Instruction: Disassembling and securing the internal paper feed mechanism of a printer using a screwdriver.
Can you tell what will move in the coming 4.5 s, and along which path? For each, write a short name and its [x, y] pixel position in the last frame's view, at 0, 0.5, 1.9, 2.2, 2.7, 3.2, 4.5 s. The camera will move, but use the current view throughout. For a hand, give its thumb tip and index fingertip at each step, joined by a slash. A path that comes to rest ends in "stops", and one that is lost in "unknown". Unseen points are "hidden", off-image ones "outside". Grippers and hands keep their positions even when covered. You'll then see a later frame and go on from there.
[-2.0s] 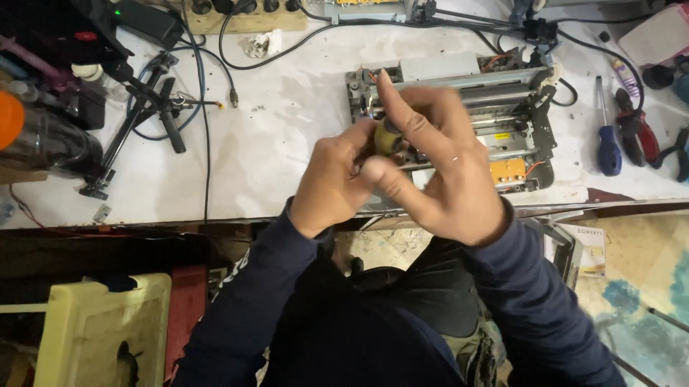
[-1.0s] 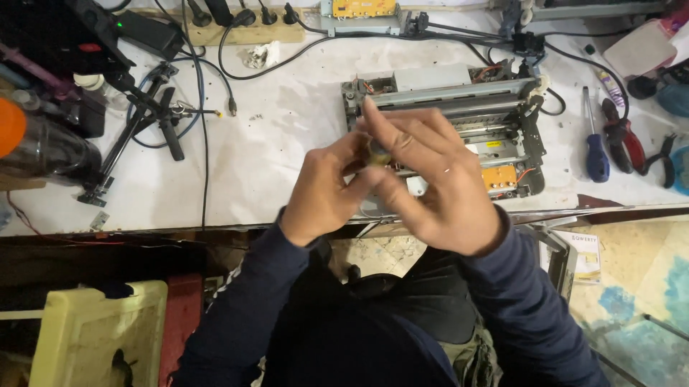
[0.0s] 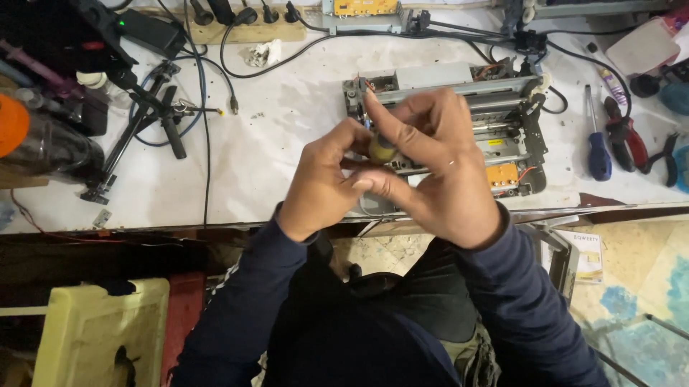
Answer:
yellow-handled screwdriver: [382, 148] [386, 153] [385, 141] [386, 149] [381, 148] [398, 139] [665, 154]
small metal screw: hidden hidden hidden hidden hidden [366, 182] [302, 144]
left hand: [384, 167]/[373, 153] [387, 163]/[378, 150] [379, 171]/[381, 160] [378, 170]/[382, 174] [379, 173]/[369, 172] [368, 193]/[363, 179] [262, 129]/[265, 128]
right hand: [362, 183]/[374, 106] [359, 174]/[365, 113] [377, 148]/[389, 100] [351, 185]/[384, 93] [348, 181]/[398, 85] [402, 154]/[420, 96] [664, 165]/outside

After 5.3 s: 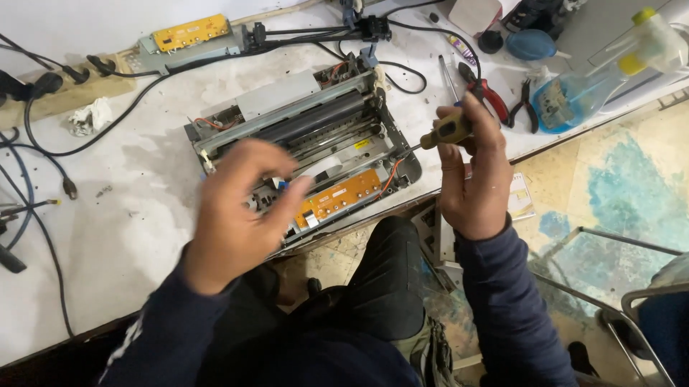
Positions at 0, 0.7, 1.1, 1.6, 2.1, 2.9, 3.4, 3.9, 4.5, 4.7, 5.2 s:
yellow-handled screwdriver: [448, 131] [430, 127] [434, 125] [438, 119] [439, 117] [441, 110] [445, 103] [441, 104] [439, 107] [439, 112] [432, 111]
left hand: [306, 179]/[293, 176] [420, 142]/[441, 109] [423, 140]/[441, 106] [426, 135]/[446, 97] [425, 134]/[443, 97] [453, 129]/[417, 127] [447, 129]/[429, 119] [440, 119]/[428, 118] [447, 122]/[423, 119] [450, 132]/[460, 77] [444, 134]/[445, 102]
right hand: [450, 142]/[469, 103] [435, 140]/[442, 98] [436, 138]/[445, 95] [441, 131]/[454, 86] [433, 129]/[452, 84] [439, 96]/[458, 68] [428, 108]/[448, 62] [424, 108]/[443, 55] [432, 101]/[443, 59] [444, 105]/[457, 42] [445, 106]/[438, 64]

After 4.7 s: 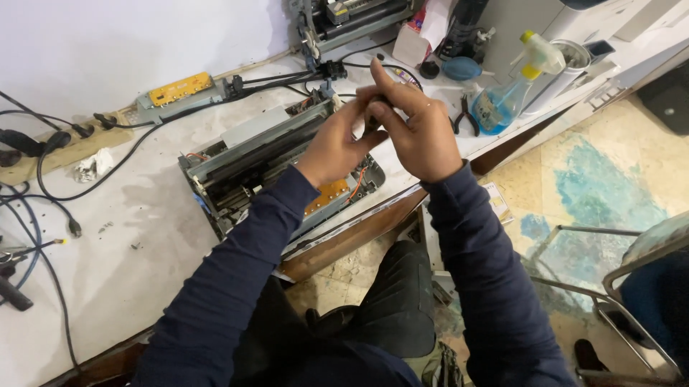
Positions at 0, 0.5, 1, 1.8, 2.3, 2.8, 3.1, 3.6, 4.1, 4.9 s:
yellow-handled screwdriver: [376, 113] [372, 114] [372, 115] [372, 114] [377, 113] [376, 113] [379, 115] [373, 112] [374, 109] [392, 122]
left hand: [389, 129]/[389, 88] [386, 131]/[383, 108] [386, 128]/[388, 92] [378, 131]/[366, 125] [388, 132]/[385, 116] [378, 151]/[377, 130] [362, 144]/[357, 151] [363, 139]/[365, 132] [365, 126]/[372, 131] [349, 136]/[356, 124]
right hand: [376, 106]/[373, 60] [378, 108]/[365, 77] [376, 107]/[373, 68] [363, 112]/[365, 75] [377, 107]/[386, 67] [382, 108]/[393, 66] [346, 129]/[395, 63] [343, 136]/[389, 74] [347, 133]/[389, 75] [377, 132]/[415, 73]

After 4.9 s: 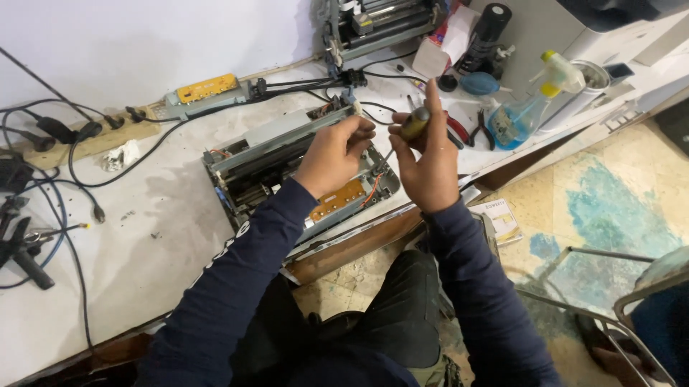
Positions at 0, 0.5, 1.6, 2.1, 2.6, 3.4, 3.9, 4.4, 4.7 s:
yellow-handled screwdriver: [412, 128] [432, 116] hidden [345, 274] [326, 268] [379, 175] [409, 150] [420, 181] [433, 215]
open printer mechanism with orange circuit board: [295, 172] [295, 172] [295, 172] [295, 172] [307, 178] [285, 192] [261, 186] [291, 171] [301, 167]
left hand: [367, 141]/[375, 129] [365, 171]/[375, 144] [127, 219]/[132, 224] [181, 179]/[185, 144] [197, 178]/[203, 153] [245, 295]/[252, 278] [272, 291]/[280, 265] [334, 263]/[340, 240] [334, 276]/[340, 258]
right hand: [396, 138]/[438, 83] [406, 125]/[463, 60] unknown

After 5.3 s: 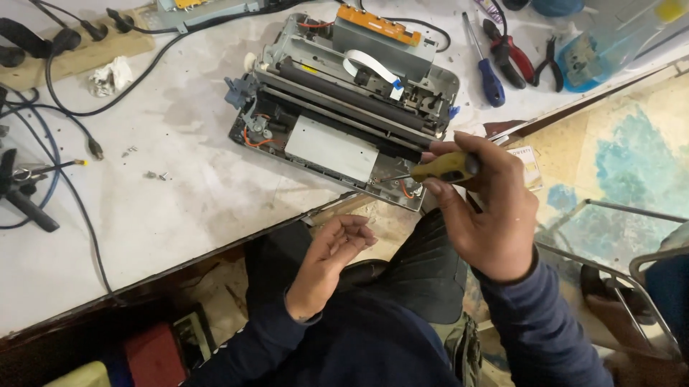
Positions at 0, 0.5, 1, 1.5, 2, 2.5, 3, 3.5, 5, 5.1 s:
yellow-handled screwdriver: [441, 169] [422, 162] [428, 149] [433, 145] [436, 145] [435, 143] [400, 156] [389, 146] [411, 153] [402, 151]
left hand: [361, 240]/[369, 227] [353, 238]/[361, 224] [355, 237]/[362, 224] [359, 239]/[367, 227] [362, 242]/[369, 229] [362, 243]/[369, 230] [363, 231]/[369, 217] [395, 167]/[410, 148] [410, 175]/[391, 166] [413, 175]/[399, 151]
right hand: [435, 180]/[466, 142] [413, 174]/[439, 133] [422, 157]/[450, 117] [428, 153]/[456, 114] [430, 153]/[459, 113] [429, 151]/[456, 112] [385, 170]/[398, 113] [391, 145]/[385, 104] [384, 177]/[409, 107] [400, 155]/[419, 101]

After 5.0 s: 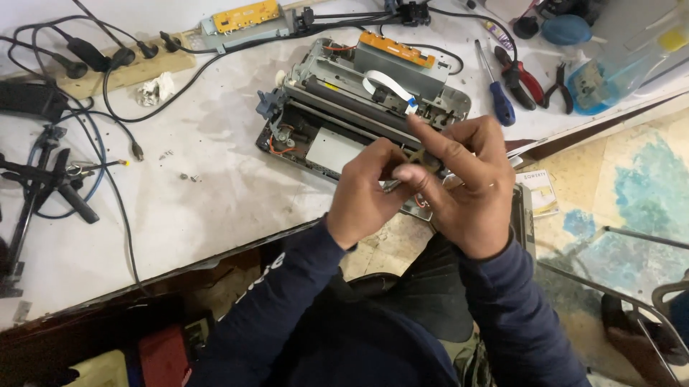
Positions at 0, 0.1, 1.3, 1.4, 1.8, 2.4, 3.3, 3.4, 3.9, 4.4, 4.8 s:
yellow-handled screwdriver: [422, 160] [413, 158] [417, 160] [414, 165] [428, 156] [508, 167] [525, 171] [541, 177] [483, 192] [473, 187] [493, 203]
left hand: [420, 181]/[403, 172] [423, 182]/[411, 160] [397, 185]/[402, 176] [400, 183]/[395, 180] [374, 172]/[378, 163] [384, 197]/[382, 197] [351, 189]/[353, 186] [351, 188]/[352, 185] [367, 219]/[368, 212] [380, 213]/[382, 202] [400, 213]/[403, 187]
right hand: [396, 179]/[420, 117] [412, 160]/[429, 111] [383, 188]/[441, 100] [382, 183]/[430, 107] [417, 169]/[459, 108] [484, 178]/[578, 121] [512, 170]/[630, 142] [525, 177]/[643, 147] [471, 205]/[528, 161] [462, 205]/[515, 158] [480, 220]/[558, 169]

